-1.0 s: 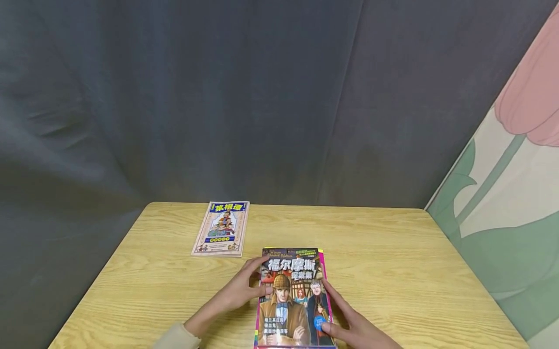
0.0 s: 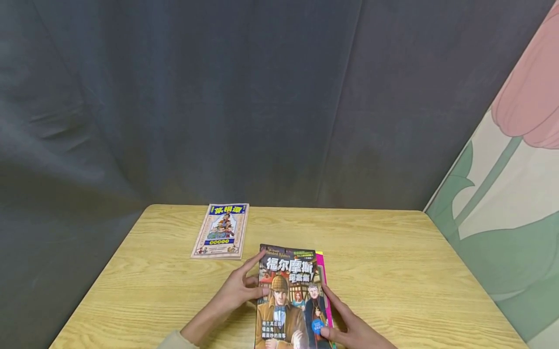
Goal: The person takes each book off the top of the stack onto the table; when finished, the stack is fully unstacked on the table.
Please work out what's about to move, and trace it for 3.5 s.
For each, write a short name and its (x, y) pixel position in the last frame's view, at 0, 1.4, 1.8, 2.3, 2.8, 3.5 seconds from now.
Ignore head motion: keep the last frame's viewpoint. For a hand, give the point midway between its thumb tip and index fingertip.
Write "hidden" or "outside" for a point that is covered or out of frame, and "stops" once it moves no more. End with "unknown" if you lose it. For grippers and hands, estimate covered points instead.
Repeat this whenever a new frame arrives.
Sherlock Holmes book with brown-coated detective: (289, 298) (289, 298) (289, 293) (289, 280) (287, 264) (284, 241)
left hand: (274, 270) (272, 275) (272, 268) (270, 257) (268, 242) (269, 221)

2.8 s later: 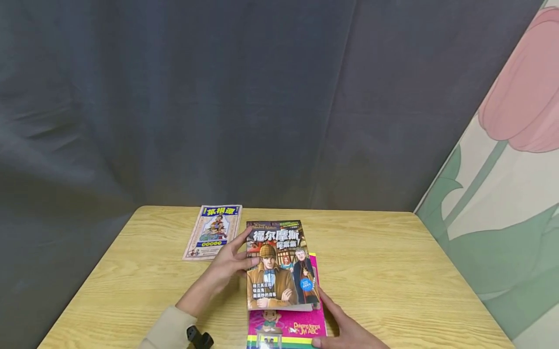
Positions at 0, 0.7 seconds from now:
Sherlock Holmes book with brown-coated detective: (279, 264) (277, 241)
left hand: (261, 242) (262, 221)

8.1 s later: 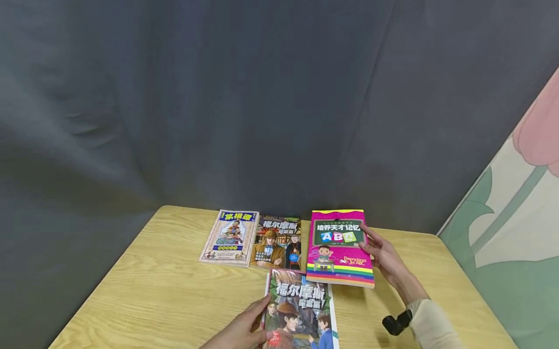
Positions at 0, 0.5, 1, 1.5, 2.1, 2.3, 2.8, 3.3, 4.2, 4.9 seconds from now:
magenta ABC book: (339, 246) (335, 244) (328, 248) stops
Sherlock Holmes book with boy in blue: (299, 316) (299, 316) (299, 316) (299, 316) (299, 316) (299, 316) (299, 316) (305, 319) (322, 323) (326, 333)
right hand: (367, 233) (361, 230) (353, 237) (352, 239) (361, 238) (364, 243) (344, 294) (327, 313) (341, 313) (355, 323)

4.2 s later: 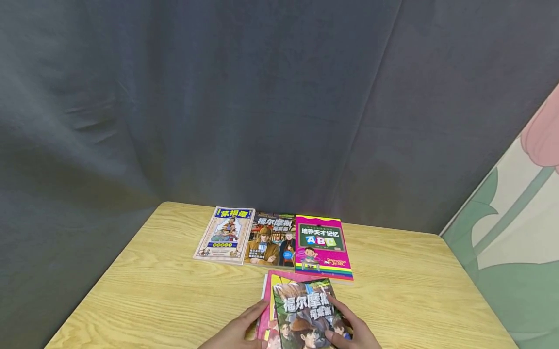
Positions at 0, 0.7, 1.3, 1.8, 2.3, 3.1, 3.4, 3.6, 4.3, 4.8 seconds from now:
Sherlock Holmes book with boy in blue: (312, 322) (316, 331) (343, 308) (373, 267) (379, 252) (373, 252) stops
right hand: (332, 312) (344, 322) (367, 290) (394, 251) (398, 238) (393, 242) (392, 243) (391, 243) (397, 249) (330, 295)

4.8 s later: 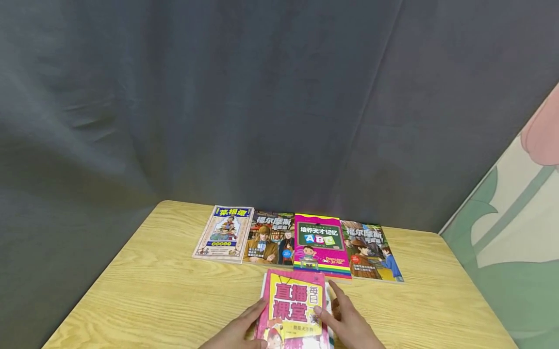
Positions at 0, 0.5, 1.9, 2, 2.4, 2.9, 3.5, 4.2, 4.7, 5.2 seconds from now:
pink book with yellow TV graphic: (294, 314) (301, 314) (376, 320) (374, 321) (369, 322) stops
right hand: (329, 293) (329, 301) (404, 311) unknown

